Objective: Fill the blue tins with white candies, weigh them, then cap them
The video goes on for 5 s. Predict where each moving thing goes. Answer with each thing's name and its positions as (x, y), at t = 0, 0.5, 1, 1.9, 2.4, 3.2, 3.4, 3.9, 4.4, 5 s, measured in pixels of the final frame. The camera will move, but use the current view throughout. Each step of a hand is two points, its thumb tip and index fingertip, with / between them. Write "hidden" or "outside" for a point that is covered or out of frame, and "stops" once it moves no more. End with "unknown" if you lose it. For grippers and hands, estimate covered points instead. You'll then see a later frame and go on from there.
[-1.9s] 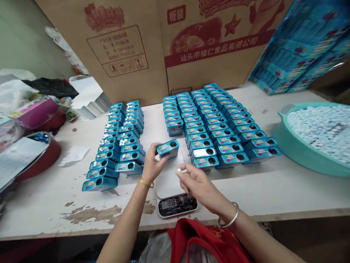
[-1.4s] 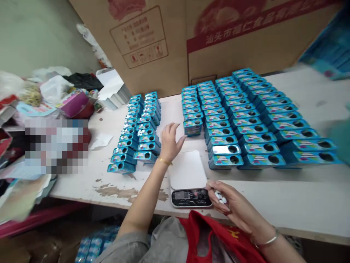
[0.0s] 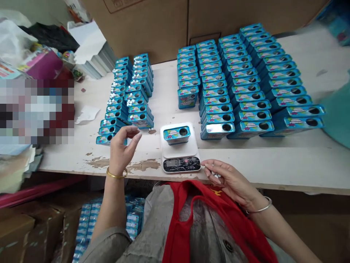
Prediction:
blue candy tin: (177, 134) (177, 134) (177, 134) (176, 131) (186, 99) stops
blue candy tin: (140, 119) (140, 119) (140, 119) (140, 119) (140, 119) (177, 128) (180, 131) (176, 133) stops
left hand: (141, 136)/(138, 129) (149, 142)/(148, 137) (160, 144)/(157, 131) (178, 134)/(179, 120) (182, 106)/(183, 91) (177, 131)/(174, 128) (185, 137)/(185, 126) (146, 137)/(145, 133) (151, 139)/(152, 135) (150, 142)/(151, 139)
right hand: (207, 164)/(202, 165) (204, 154)/(199, 155) (188, 130)/(183, 128) (203, 149)/(196, 152) (204, 152)/(197, 154) (207, 161)/(201, 160) (210, 163)/(204, 161) (210, 163)/(207, 164) (194, 133)/(196, 141) (183, 129)/(177, 130)

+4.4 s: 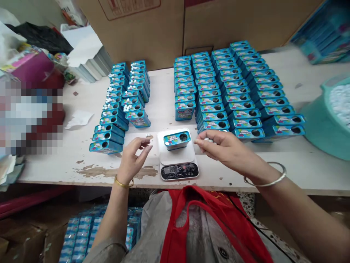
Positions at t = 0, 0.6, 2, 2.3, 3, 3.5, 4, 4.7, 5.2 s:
blue candy tin: (177, 140) (177, 140) (177, 140) (177, 140) (177, 140) (177, 140) (176, 141) (180, 114) (180, 116)
left hand: (151, 147)/(152, 142) (149, 149)/(150, 146) (149, 140)/(151, 136) (148, 136)/(149, 136) (146, 137)/(147, 137) stops
right hand: (196, 141)/(198, 148) (183, 136)/(178, 137) (200, 152)/(198, 146) (200, 152)/(199, 149) (172, 157)/(163, 140) (181, 151)/(177, 123) (177, 149)/(172, 124) (184, 118)/(180, 110) (180, 128)/(179, 124)

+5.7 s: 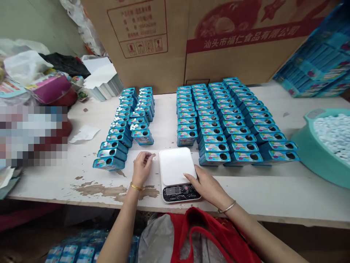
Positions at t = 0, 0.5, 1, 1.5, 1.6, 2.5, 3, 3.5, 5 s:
blue candy tin: (142, 136) (142, 136) (152, 140) (164, 164) (165, 164) (164, 163) (164, 163) (164, 163) (190, 144)
white digital scale: (179, 175) (167, 177) stops
left hand: (151, 156)/(152, 157) (137, 169)/(137, 169) (137, 171)/(138, 171) (139, 170)/(140, 170) (139, 170)/(140, 170) (144, 183)/(144, 181) (177, 189)/(180, 184) (163, 164)/(165, 163) (190, 149)/(190, 138)
right hand: (187, 173)/(187, 169) (151, 148)/(149, 138) (153, 145)/(153, 145) (169, 168)/(167, 169) (170, 171)/(166, 165) (182, 185)/(180, 192) (186, 181)/(178, 192) (205, 178)/(195, 184) (200, 180)/(194, 180)

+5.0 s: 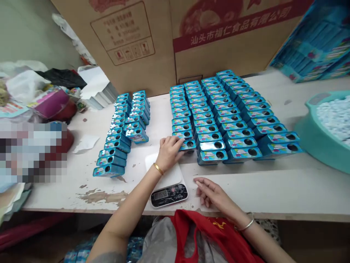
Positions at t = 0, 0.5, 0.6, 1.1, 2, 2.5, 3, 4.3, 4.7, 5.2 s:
blue candy tin: (136, 134) (137, 135) (137, 134) (152, 164) (148, 166) (147, 165) (150, 163) (147, 166) (147, 166) (151, 167)
white digital scale: (166, 180) (159, 177) (156, 176) (153, 178) stops
handful of white candies: hidden hidden hidden hidden hidden hidden (169, 169) (185, 189) (177, 185) (166, 175)
left hand: (186, 151)/(185, 140) (139, 138)/(140, 136) (138, 138)/(139, 138) (153, 167)/(151, 166) (125, 174)/(122, 168) (150, 171)/(145, 159) (151, 171)/(157, 166) (123, 173)/(122, 164) (128, 175)/(125, 165) (149, 177)/(155, 171)
right hand: (197, 183)/(193, 182) (173, 181)/(172, 171) (169, 179)/(167, 170) (177, 180)/(177, 173) (188, 184)/(190, 193) (163, 162)/(158, 162) (167, 162)/(165, 158) (183, 183)/(180, 180) (171, 177)/(170, 175) (167, 165)/(162, 166)

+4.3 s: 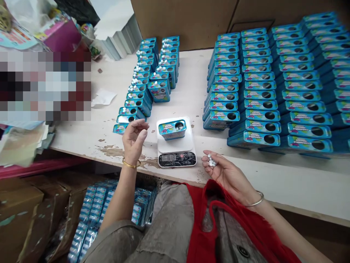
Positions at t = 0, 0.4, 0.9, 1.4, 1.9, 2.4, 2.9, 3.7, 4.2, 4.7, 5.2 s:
blue candy tin: (172, 129) (172, 129) (179, 130) (178, 133) (179, 132) (176, 134) (169, 126) (170, 128) (170, 128) (174, 126) (218, 124)
handful of white candies: (211, 161) (208, 156) (194, 144) (196, 145) (196, 145) (196, 144) (200, 156) (215, 177) (210, 169) (211, 165) (219, 168)
left hand: (146, 131)/(144, 121) (150, 135)/(146, 123) (173, 141)/(185, 136) (172, 143)/(183, 140) (171, 143)/(183, 141) (169, 142)/(176, 136) (166, 133)/(160, 119) (211, 178)/(213, 173) (204, 165)/(204, 163) (183, 132)/(182, 118) (222, 130)/(223, 112)
right hand: (210, 155)/(206, 152) (204, 146)/(201, 144) (196, 133)/(191, 133) (196, 135)/(194, 136) (195, 135)/(194, 138) (196, 134)/(194, 138) (199, 146)/(190, 152) (217, 170)/(209, 166) (206, 159)/(203, 159) (211, 155)/(202, 156) (214, 158)/(207, 160)

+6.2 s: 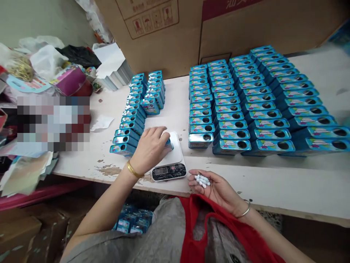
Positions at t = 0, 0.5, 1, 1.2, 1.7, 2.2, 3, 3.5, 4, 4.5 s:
blue candy tin: (165, 145) (161, 145) (161, 145) (161, 145) (167, 154) (163, 152) (161, 152) (159, 148) (159, 144) (159, 144)
handful of white candies: (202, 180) (197, 175) (192, 170) (190, 169) (185, 164) (182, 162) (182, 161) (185, 161) (196, 174) (205, 179)
left hand: (173, 149)/(170, 143) (206, 188)/(206, 185) (203, 186)/(203, 180) (169, 159)/(151, 141) (166, 161)/(174, 158) (162, 161)/(171, 157) (161, 161)/(169, 157) (163, 152)/(158, 142) (172, 167)/(168, 154) (203, 182)/(201, 182)
right hand: (199, 173)/(191, 172) (200, 174)/(193, 172) (196, 173)/(191, 171) (188, 162)/(182, 160) (180, 152)/(174, 148) (178, 152)/(175, 148) (178, 152)/(175, 149) (183, 153)/(179, 151) (194, 165)/(186, 161) (198, 169)/(193, 166)

